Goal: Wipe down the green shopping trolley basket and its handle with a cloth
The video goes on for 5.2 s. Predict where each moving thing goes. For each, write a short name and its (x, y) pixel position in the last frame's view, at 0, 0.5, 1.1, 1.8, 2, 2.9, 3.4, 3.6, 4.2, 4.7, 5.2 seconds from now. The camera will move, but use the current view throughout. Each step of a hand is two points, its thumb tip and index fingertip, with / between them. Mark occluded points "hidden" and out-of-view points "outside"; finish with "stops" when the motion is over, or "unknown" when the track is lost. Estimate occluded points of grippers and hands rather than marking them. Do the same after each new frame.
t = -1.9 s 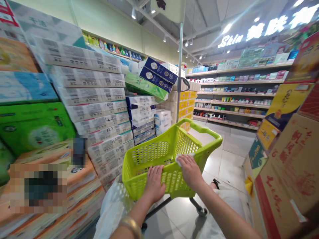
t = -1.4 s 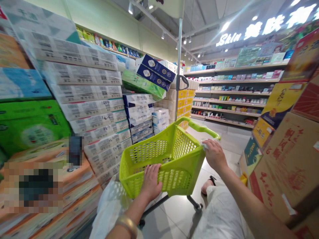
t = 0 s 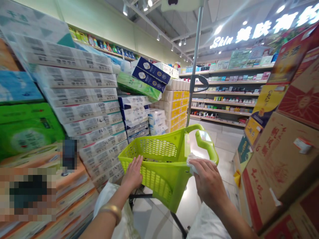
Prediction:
white cloth: (193, 164) (200, 170) (201, 146) (195, 143) (182, 155) (186, 151) (173, 162) (193, 148) (194, 150) (192, 149) (195, 154)
left hand: (137, 174)/(142, 157) (177, 176)/(180, 155) (194, 189)/(194, 180) (177, 196)/(179, 191) (168, 190)/(172, 190) (155, 174)/(159, 183) (152, 169)/(155, 181) (150, 167)/(153, 178) (147, 166)/(150, 178) (146, 167)/(148, 179) (153, 162)/(155, 155)
right hand: (198, 170)/(189, 162) (203, 176)/(198, 169) (205, 154)/(199, 150) (197, 147)/(191, 145) (186, 159)/(178, 157) (188, 154)/(183, 153) (175, 165)/(170, 163) (194, 149)/(189, 148) (194, 154)/(189, 150) (194, 154)/(189, 150) (196, 157)/(192, 153)

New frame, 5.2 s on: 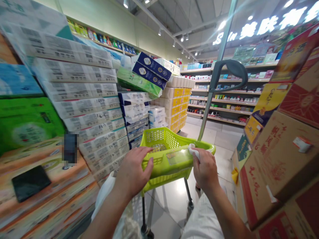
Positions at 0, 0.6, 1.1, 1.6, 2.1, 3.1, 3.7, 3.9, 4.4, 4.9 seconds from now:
green shopping trolley: (165, 156) (160, 153) (159, 155) (161, 155) (161, 155) (163, 152) (160, 149) (161, 153) stops
white cloth: (194, 151) (202, 158) (197, 161) (192, 162) (181, 171) (180, 164) (164, 152) (182, 148) (174, 145) (173, 144)
left hand: (152, 158)/(154, 151) (177, 160)/(174, 157) (165, 160)/(167, 153) (154, 155)/(158, 152) (152, 155)/(157, 153) (165, 155)/(169, 146) (151, 158)/(150, 164) (154, 161)/(152, 168) (161, 164)/(159, 168) (160, 164)/(159, 167)
right hand: (195, 154)/(191, 150) (202, 160)/(198, 157) (197, 161)/(193, 160) (197, 163)/(190, 159) (184, 178)/(178, 172) (180, 165)/(176, 157) (158, 161)/(154, 154) (181, 151)/(177, 146) (171, 146)/(172, 152) (170, 144)/(173, 150)

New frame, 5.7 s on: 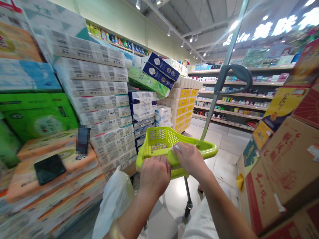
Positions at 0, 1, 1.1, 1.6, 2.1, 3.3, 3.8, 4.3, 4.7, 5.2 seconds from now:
white cloth: (175, 150) (181, 154) (201, 153) (189, 154) (184, 151) (172, 149) (191, 150) (200, 156) (191, 163) hidden
left hand: (167, 161)/(165, 165) (165, 160)/(163, 164) (165, 160)/(164, 163) (165, 160)/(164, 163) (166, 160)/(165, 163) (165, 161)/(163, 166) (159, 158)/(159, 161) (143, 152)/(146, 150) (164, 163)/(168, 149) (191, 178)/(192, 169)
right hand: (175, 148)/(175, 153) (182, 164)/(177, 158) (199, 157)/(195, 151) (189, 163)/(184, 157) (186, 156)/(181, 150) (173, 154)/(169, 151) (193, 154)/(189, 150) (202, 157)/(198, 154) (194, 174)/(188, 169) unknown

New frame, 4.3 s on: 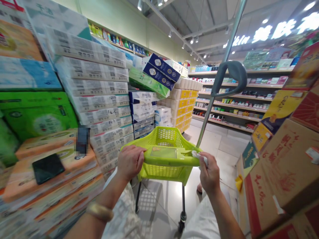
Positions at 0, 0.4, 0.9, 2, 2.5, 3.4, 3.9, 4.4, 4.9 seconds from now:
green shopping trolley: (164, 154) (164, 152) (165, 152) (168, 152) (166, 153) (161, 154) (149, 155) (150, 156) (153, 156)
white cloth: (199, 157) (190, 163) hidden (179, 146) (179, 126) (155, 143) (153, 76) (100, 72) (106, 62)
left hand: (143, 152)/(146, 151) (163, 164)/(167, 149) (191, 179)/(191, 170) (169, 160)/(172, 149) (166, 165)/(171, 152) (143, 151)/(147, 139) (136, 106)/(125, 85) (131, 113)/(122, 92) (132, 115)/(128, 92)
right hand: (201, 158)/(198, 155) (193, 175)/(188, 170) unknown

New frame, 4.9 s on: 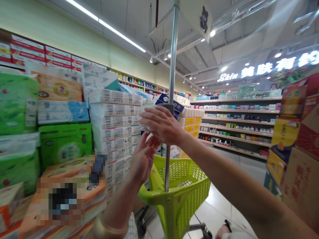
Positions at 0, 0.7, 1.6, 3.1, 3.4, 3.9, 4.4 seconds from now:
green shopping trolley: (173, 185) (175, 183) (174, 186) (171, 184) (171, 181) (170, 180) (173, 177)
white cloth: (144, 116) (177, 111) (170, 177) (171, 192) (177, 191) (175, 189) (175, 185)
left hand: (157, 149)/(153, 132) (158, 152)/(155, 130) (167, 172)/(163, 155) (166, 190)/(161, 179) (165, 190)/(161, 181) (164, 189)/(161, 180) (166, 183)/(162, 174)
right hand: (149, 129)/(138, 125) (176, 115)/(172, 108) (169, 172)/(168, 175) (173, 188)/(180, 170) (175, 193)/(177, 181) (174, 194)/(169, 192) (176, 183)/(174, 174)

